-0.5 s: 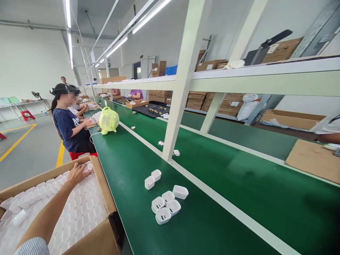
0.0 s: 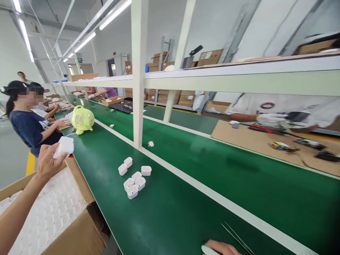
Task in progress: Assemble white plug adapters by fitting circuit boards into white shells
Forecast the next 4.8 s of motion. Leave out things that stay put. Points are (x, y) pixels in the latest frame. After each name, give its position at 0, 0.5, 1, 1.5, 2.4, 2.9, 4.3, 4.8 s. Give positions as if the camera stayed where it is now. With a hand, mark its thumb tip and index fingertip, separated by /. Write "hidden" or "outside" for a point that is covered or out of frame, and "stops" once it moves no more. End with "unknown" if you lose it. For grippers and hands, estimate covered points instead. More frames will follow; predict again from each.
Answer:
handful of white shells: (65, 147) (184, 211) (168, 203) (154, 187) (153, 179) stops
cluster of white shells: (135, 183) (135, 183) (135, 183) (134, 178) (133, 173) stops
white adapter shell: hidden hidden hidden hidden (190, 221) (203, 229) (207, 227) (213, 230)
circuit board with white cap: (151, 144) (151, 144) (151, 144) (151, 144) (151, 144) (194, 169) (201, 215) (203, 226)
left hand: (66, 153)/(63, 145) (186, 242)/(188, 209) (139, 217)/(149, 178) (133, 193)/(137, 164) (189, 230)/(187, 230) (202, 243)/(210, 217) (211, 240)/(216, 217) (212, 239)/(219, 214)

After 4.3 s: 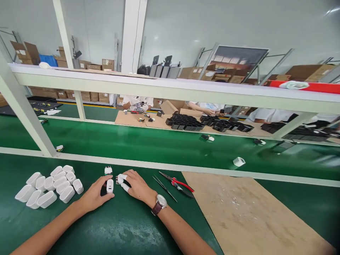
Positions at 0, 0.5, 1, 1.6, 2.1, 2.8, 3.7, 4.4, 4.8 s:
white adapter shell: (110, 186) (111, 182) (106, 180) (110, 181) (112, 180) (115, 180) (123, 174) (123, 146) (123, 146)
circuit board with white cap: (120, 180) (116, 177) (107, 172) (111, 174) (113, 179) (115, 180) hidden hidden hidden
circuit board with white cap: (59, 148) (59, 148) (59, 148) (59, 148) (59, 148) (59, 148) (59, 148) (130, 152) (128, 178)
left hand: (112, 192)/(113, 176) (112, 191)/(112, 173) (112, 192)/(112, 173) (114, 196)/(114, 176) (113, 199)/(114, 177) (112, 198)/(113, 183) (112, 175)/(111, 174) (127, 156)/(129, 148) (110, 179)/(110, 167)
right hand: (124, 183)/(119, 178) (123, 186)/(119, 178) (123, 190)/(116, 177) (124, 190)/(116, 183) (118, 195)/(113, 189) (119, 194)/(114, 189) (125, 184)/(121, 177) (134, 173)/(134, 162) (128, 179)/(127, 170)

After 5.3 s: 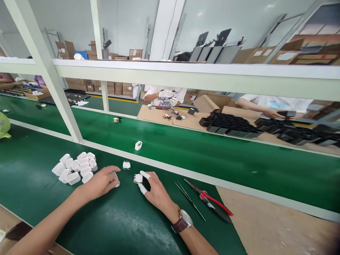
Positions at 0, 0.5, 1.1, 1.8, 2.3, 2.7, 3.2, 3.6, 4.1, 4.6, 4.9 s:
white adapter shell: (115, 181) (127, 180) (126, 182) (124, 184) (126, 186) (127, 185) (128, 185) (130, 185) (135, 184) (133, 144) (129, 140)
circuit board with white cap: (138, 178) (135, 171) (132, 167) (123, 170) (123, 170) (124, 176) (127, 175) (129, 174) (140, 180) hidden hidden
left hand: (117, 180)/(115, 184) (128, 193)/(130, 173) (132, 196)/(130, 181) (132, 194)/(131, 181) (134, 202)/(134, 187) (129, 197)/(131, 181) (128, 196)/(129, 181) (128, 197)/(130, 191) (127, 195)/(133, 195) (123, 148)/(122, 149) (121, 139)/(118, 139)
right hand: (143, 182)/(139, 173) (143, 187)/(136, 177) (139, 191)/(133, 180) (136, 194)/(130, 185) (132, 197)/(129, 189) (132, 195)/(127, 185) (133, 197)/(127, 190) (134, 196)/(129, 186) (139, 188)/(137, 177) (141, 184)/(136, 178) (142, 185)/(137, 178)

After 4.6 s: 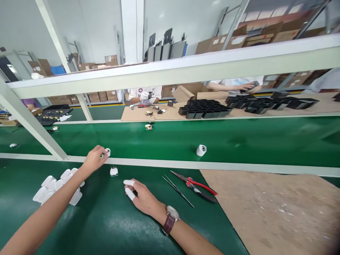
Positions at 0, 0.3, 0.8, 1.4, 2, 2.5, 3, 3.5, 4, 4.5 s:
metal tweezers: (178, 191) (178, 191) (178, 191) (178, 191) (178, 191) (178, 191) (178, 191) (178, 191) (178, 191) (152, 190)
white adapter shell: (106, 152) (104, 149) (197, 150) stops
white adapter shell: hidden hidden (78, 199) (115, 185) (115, 189) (116, 190) (121, 195) stops
circuit board with white cap: (114, 171) (114, 171) (113, 172) (122, 185) (116, 186) (117, 189) (118, 193) (117, 194) stops
left hand: (107, 156)/(106, 158) (103, 149)/(101, 149) (77, 205)/(75, 207) (116, 195)/(114, 174) (114, 193)/(113, 175) (115, 194)/(114, 175) (119, 203)/(118, 179) (116, 201)/(116, 183) (116, 201)/(118, 188) (119, 199)/(120, 183)
right hand: (128, 189)/(123, 184) (129, 190)/(123, 184) (111, 178)/(114, 170) (128, 188)/(123, 180) (125, 192)/(116, 183) (124, 193)/(119, 190) (120, 198)/(117, 195) (122, 198)/(117, 192) (128, 193)/(124, 180) (161, 197)/(153, 190)

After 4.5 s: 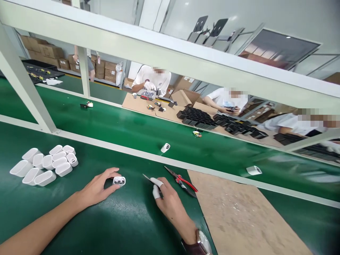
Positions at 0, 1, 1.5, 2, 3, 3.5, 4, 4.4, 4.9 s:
metal tweezers: (150, 180) (127, 179) (134, 172) (150, 174) stops
white adapter shell: (119, 181) (118, 183) (153, 205) (145, 175) (135, 135) (146, 139) stops
white adapter shell: hidden hidden hidden hidden hidden hidden hidden (71, 159) (110, 174)
circuit board with white cap: (25, 103) (25, 103) (25, 103) (25, 103) (25, 103) (87, 150) (127, 181) (121, 180) (125, 179)
left hand: (118, 184)/(119, 169) (118, 186)/(123, 178) (119, 188)/(126, 181) unknown
right hand: (158, 187)/(151, 180) (139, 185)/(134, 190) (138, 180)/(139, 177) (125, 183)/(125, 178) (131, 186)/(122, 184) (134, 175)/(129, 169) (139, 173)/(132, 167) (118, 179)/(116, 175) (124, 178)/(121, 171)

